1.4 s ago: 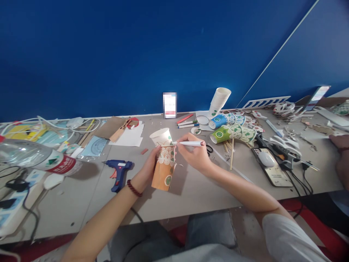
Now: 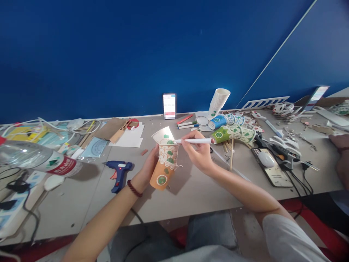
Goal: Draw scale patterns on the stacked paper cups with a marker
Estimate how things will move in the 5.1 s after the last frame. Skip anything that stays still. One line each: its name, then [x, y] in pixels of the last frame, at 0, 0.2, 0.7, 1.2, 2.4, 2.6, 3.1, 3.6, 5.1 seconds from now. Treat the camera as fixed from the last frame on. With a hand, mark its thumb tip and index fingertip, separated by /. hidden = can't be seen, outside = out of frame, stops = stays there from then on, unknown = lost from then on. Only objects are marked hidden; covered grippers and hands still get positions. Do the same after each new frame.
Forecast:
left hand: [160, 144]/[167, 148] [160, 144]/[169, 147] [162, 145]/[175, 150] [162, 147]/[166, 150] [163, 147]/[170, 150] [164, 147]/[170, 149] stops

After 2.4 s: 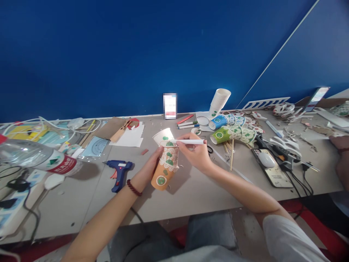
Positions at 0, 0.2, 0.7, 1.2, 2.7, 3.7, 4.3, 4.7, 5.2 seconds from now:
white marker with red end: [190, 142] [191, 141] [192, 141] [194, 141] [197, 136] [192, 140] stops
right hand: [178, 143]/[178, 142] [179, 142]/[179, 141] [181, 142]/[180, 142] [182, 143]/[182, 144] [184, 137]/[187, 138] [179, 142]/[180, 142] stops

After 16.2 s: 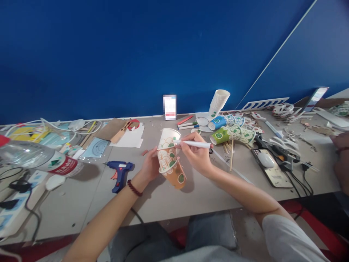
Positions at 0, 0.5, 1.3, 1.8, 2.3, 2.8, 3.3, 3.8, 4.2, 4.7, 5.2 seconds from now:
left hand: [159, 146]/[172, 147] [166, 150]/[174, 149] [167, 151]/[172, 150] [168, 151]/[173, 149] [169, 152]/[174, 149] [168, 152]/[174, 149] [168, 153]/[174, 148] [168, 152]/[175, 147] [168, 152]/[174, 147] [165, 150]/[169, 149] [166, 150]/[171, 146]

